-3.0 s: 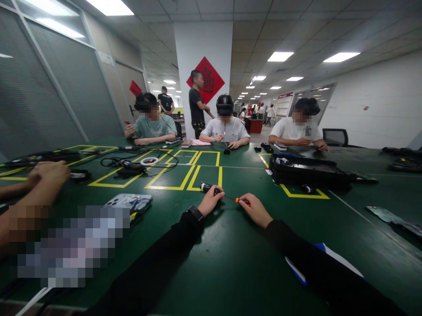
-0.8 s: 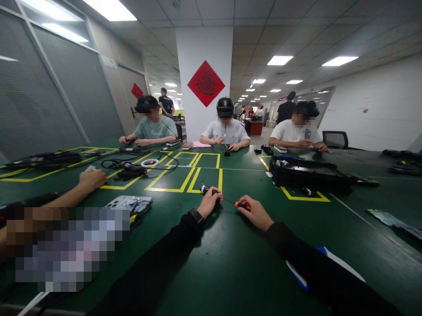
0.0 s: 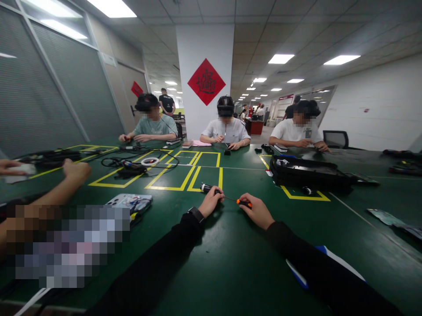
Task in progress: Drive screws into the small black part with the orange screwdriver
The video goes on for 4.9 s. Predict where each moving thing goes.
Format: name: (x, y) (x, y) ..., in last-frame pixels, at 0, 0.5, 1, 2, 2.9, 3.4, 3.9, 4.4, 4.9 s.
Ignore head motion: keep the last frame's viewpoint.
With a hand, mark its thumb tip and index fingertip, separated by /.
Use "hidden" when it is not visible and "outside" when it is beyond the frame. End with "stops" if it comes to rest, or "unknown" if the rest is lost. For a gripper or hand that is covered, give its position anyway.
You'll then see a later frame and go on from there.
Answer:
left hand: (223, 195)/(223, 193) (222, 200)/(225, 194) (222, 199)/(225, 194) (220, 187)/(221, 195) (224, 195)/(224, 193) stops
right hand: (243, 206)/(241, 202) (242, 204)/(238, 204) (241, 202)/(238, 205) (232, 209)/(234, 212) (238, 206)/(238, 203) (240, 203)/(238, 204) stops

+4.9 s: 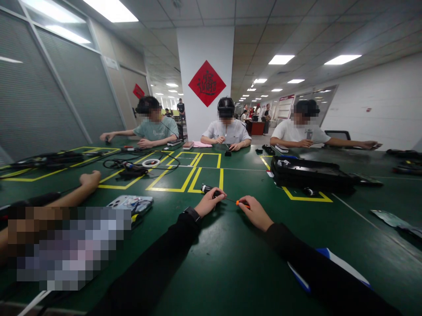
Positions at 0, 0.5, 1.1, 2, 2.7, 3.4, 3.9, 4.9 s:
left hand: (224, 195)/(225, 194) (224, 195)/(225, 194) (224, 195)/(225, 194) (223, 194)/(223, 193) (224, 194)/(223, 194) (224, 194)/(223, 194) (223, 194)/(223, 194) (217, 188)/(223, 193)

